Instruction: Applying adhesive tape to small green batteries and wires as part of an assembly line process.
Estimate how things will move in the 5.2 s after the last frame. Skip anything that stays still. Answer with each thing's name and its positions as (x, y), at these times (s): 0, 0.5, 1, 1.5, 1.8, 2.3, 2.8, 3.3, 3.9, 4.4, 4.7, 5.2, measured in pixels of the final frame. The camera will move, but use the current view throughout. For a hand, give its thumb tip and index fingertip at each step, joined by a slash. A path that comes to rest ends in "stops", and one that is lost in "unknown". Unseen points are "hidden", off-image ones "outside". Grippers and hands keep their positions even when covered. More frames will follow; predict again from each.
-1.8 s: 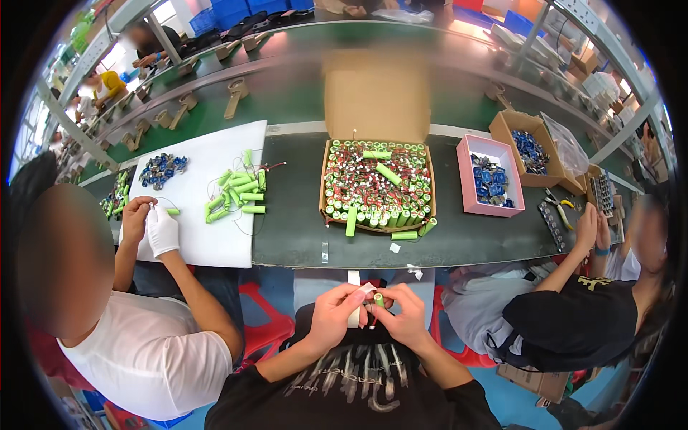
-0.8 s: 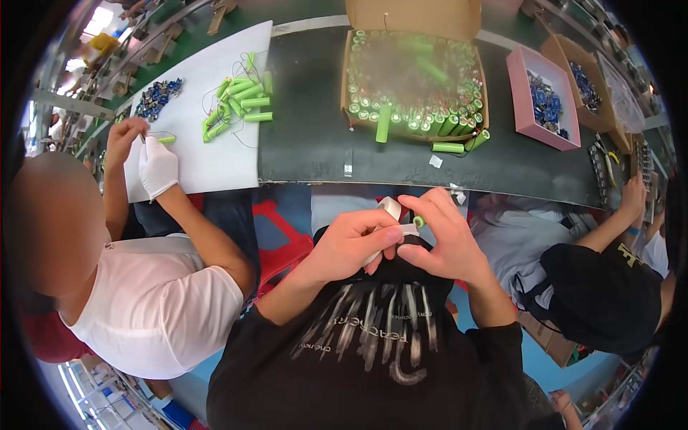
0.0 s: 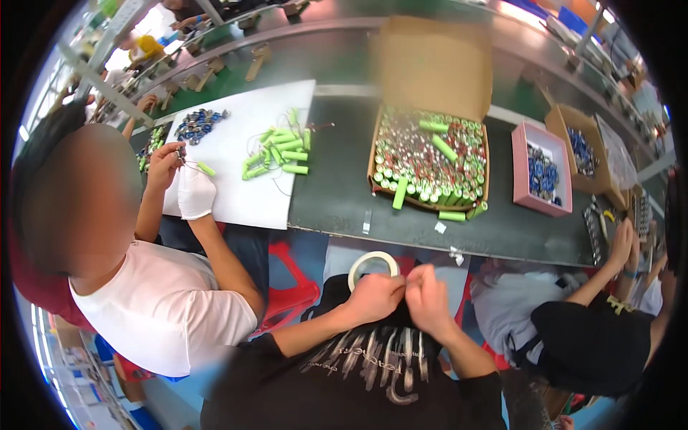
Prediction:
white tape roll: (374, 271) (358, 263) (366, 266) (394, 272) (387, 269) (374, 289) (382, 288) (390, 278) (378, 268) (395, 272) (377, 262) (364, 255)
green battery with wires: (376, 248) (346, 230) hidden hidden hidden hidden hidden hidden hidden hidden hidden hidden
green battery with wires: (477, 210) (477, 210) (477, 210) (494, 190) (513, 105) (407, 283) (412, 281) (409, 277) (414, 281) (418, 285) (422, 279) (431, 270)
left hand: (404, 293)/(400, 293) (381, 272)/(381, 277) (372, 271)/(377, 272) (400, 284)/(404, 286) (393, 279)/(398, 281) (386, 279)/(395, 282) (389, 285)/(390, 297) (400, 282)/(399, 295) (405, 290)/(401, 293) (404, 291)/(396, 303) (408, 287)/(401, 292) (386, 271)/(382, 274)
right hand: (410, 285)/(411, 277) (339, 209)/(331, 204) (387, 242)/(386, 231) (488, 194)/(497, 192) (504, 114)/(509, 109) (389, 277)/(391, 270) (415, 291)/(401, 271) (401, 286)/(403, 269) (416, 285)/(417, 290) (408, 283)/(414, 283) (417, 276)/(420, 280) (455, 266)/(419, 257)

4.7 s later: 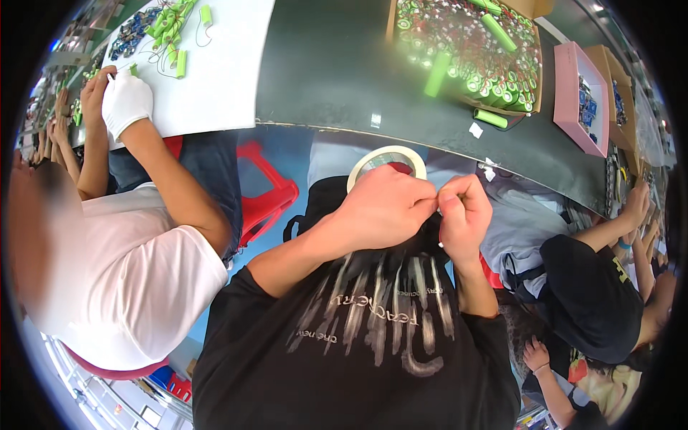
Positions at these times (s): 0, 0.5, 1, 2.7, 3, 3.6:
white tape roll: (387, 167) (364, 154) (381, 179) (344, 147) (367, 161) (389, 168)
green battery with wires: (457, 200) (474, 191) (450, 202) (431, 181) (427, 192) (430, 195)
left hand: (431, 204)/(419, 209) (394, 177)/(388, 180) (391, 197)/(405, 197) (374, 164)/(368, 167) (377, 167)/(379, 176) (393, 163)/(394, 177)
right hand: (442, 190)/(445, 195) (504, 191)/(456, 168) (422, 214)/(423, 179) (452, 176)/(420, 158) (442, 194)/(424, 179) (435, 199)/(426, 184)

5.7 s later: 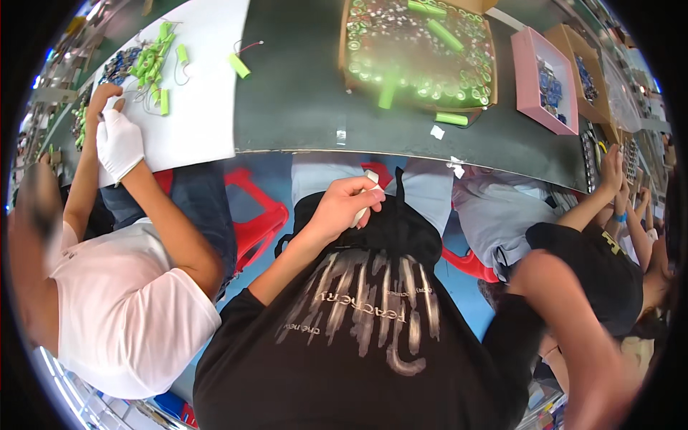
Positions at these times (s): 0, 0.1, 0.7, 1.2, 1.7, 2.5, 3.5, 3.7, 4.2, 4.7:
white tape roll: (365, 191) (364, 190) (363, 163) (381, 199) (350, 174) (382, 194) (389, 205) (380, 208) (376, 197) (372, 227)
green battery with wires: (451, 118) (451, 118) (452, 175) (394, 201) (413, 216) (442, 207) (432, 214) (456, 209) (430, 214) (418, 208)
left hand: (379, 193)/(381, 199) (376, 193)/(377, 199) (388, 210)/(389, 192) (371, 190)/(376, 179) (374, 213)/(371, 184) (397, 247)/(407, 243) (396, 236)/(395, 164) (393, 234)/(396, 180) (385, 231)/(392, 180) (381, 219)/(385, 236)
right hand: (643, 297)/(654, 283) (563, 187)/(565, 170) (449, 193)/(458, 175) (432, 185)/(412, 173) (404, 231)/(402, 187) (439, 210)/(436, 179) (401, 215)/(409, 200) (420, 201)/(426, 197) (401, 211)/(406, 206) (401, 239)/(399, 171)

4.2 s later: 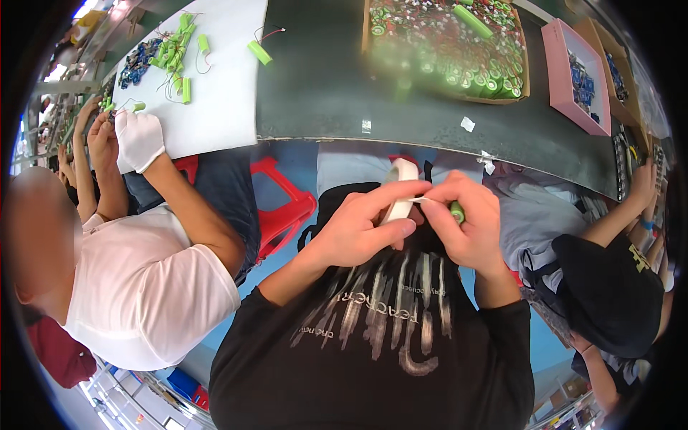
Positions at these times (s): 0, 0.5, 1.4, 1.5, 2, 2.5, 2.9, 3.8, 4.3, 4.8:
white tape roll: (401, 190) (396, 222) (377, 181) (366, 169) (336, 180) (355, 202) (355, 178) (372, 163) (398, 207) (399, 209)
green battery with wires: (457, 212) (445, 203) (482, 185) (460, 172) (400, 171) (232, 72) (192, 60) stops
green battery with wires: (403, 86) (403, 86) (403, 86) (403, 86) (403, 86) (403, 86) (408, 86) (447, 174) (444, 193) (453, 205)
left hand: (409, 227)/(418, 173) (405, 214)/(408, 232) (405, 203)/(396, 206) (396, 193)/(388, 198) (344, 180)/(355, 190) (363, 184)/(371, 195) (358, 184)/(368, 187) (401, 226)/(407, 211) (404, 205)/(417, 215) (419, 209)/(425, 216)
right hand: (426, 207)/(432, 201) (425, 237)/(426, 164) (509, 190)/(472, 157) (490, 170)/(441, 153) (402, 149)/(367, 156) (218, 81)/(234, 40) (398, 96)/(419, 88) (450, 175)/(443, 152) (435, 224)/(427, 183) (426, 203)/(434, 198)

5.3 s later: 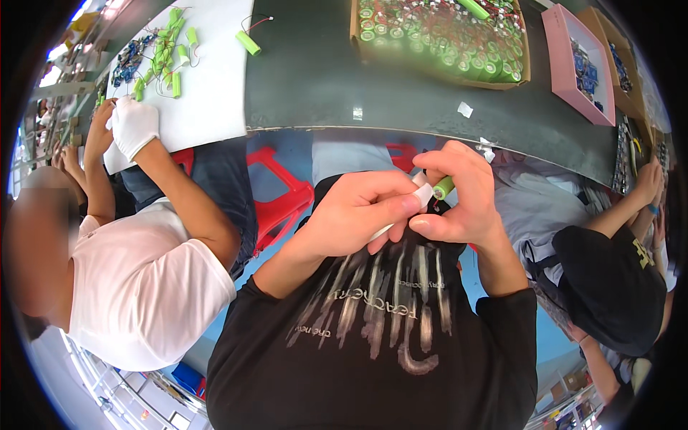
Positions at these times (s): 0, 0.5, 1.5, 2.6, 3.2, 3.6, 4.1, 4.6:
white tape roll: (402, 204) (415, 178) (368, 158) (360, 138) (334, 123) (394, 190) (393, 156) (406, 190)
green battery with wires: (443, 188) (440, 186) (247, 44) (204, 63) stops
green battery with wires: (473, 8) (473, 8) (473, 8) outside (406, 167) (477, 155) (439, 199) hidden
left hand: (411, 198)/(418, 209) (415, 192)/(422, 204) (388, 175)/(386, 172) (369, 163)/(375, 140) (371, 188)/(344, 137) (393, 232)/(406, 197) (390, 188)/(402, 173) (405, 190)/(409, 203)
right hand: (402, 218)/(422, 165) (409, 194)/(419, 165) (233, 56)/(251, 32) outside (396, 176)/(401, 149) (447, 164)/(467, 145) (405, 189)/(405, 172) (411, 219)/(397, 154)

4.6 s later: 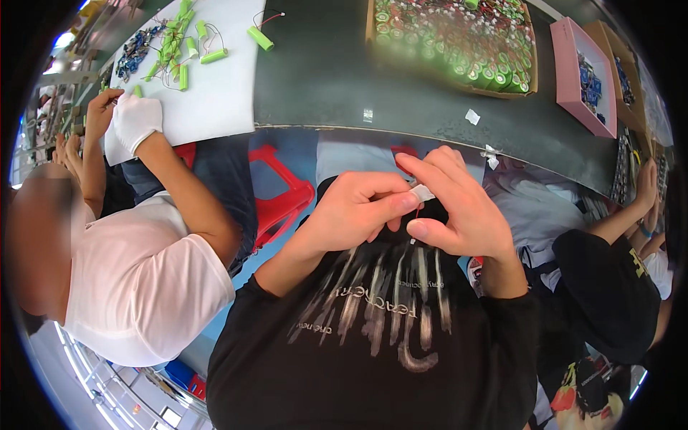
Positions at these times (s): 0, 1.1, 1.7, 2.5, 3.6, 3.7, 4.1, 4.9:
white tape roll: (413, 193) (372, 178) (380, 166) (362, 112) (416, 189) (418, 190) (408, 173) (395, 163)
green battery with wires: outside outside hidden hidden (433, 184) (430, 186) (438, 181) (267, 37)
left hand: (412, 194)/(414, 206) (386, 180)/(388, 180) (385, 177)/(387, 179) (386, 192)/(389, 148) (409, 189)/(420, 193) (412, 188)/(420, 194) (414, 191)/(413, 193) (399, 183)/(401, 181)
right hand: (416, 222)/(406, 158) (420, 156)/(387, 139) outside (403, 178)/(399, 133) (421, 211)/(417, 158) (415, 209)/(416, 158) (419, 179)/(426, 145) (243, 59)/(265, 33)

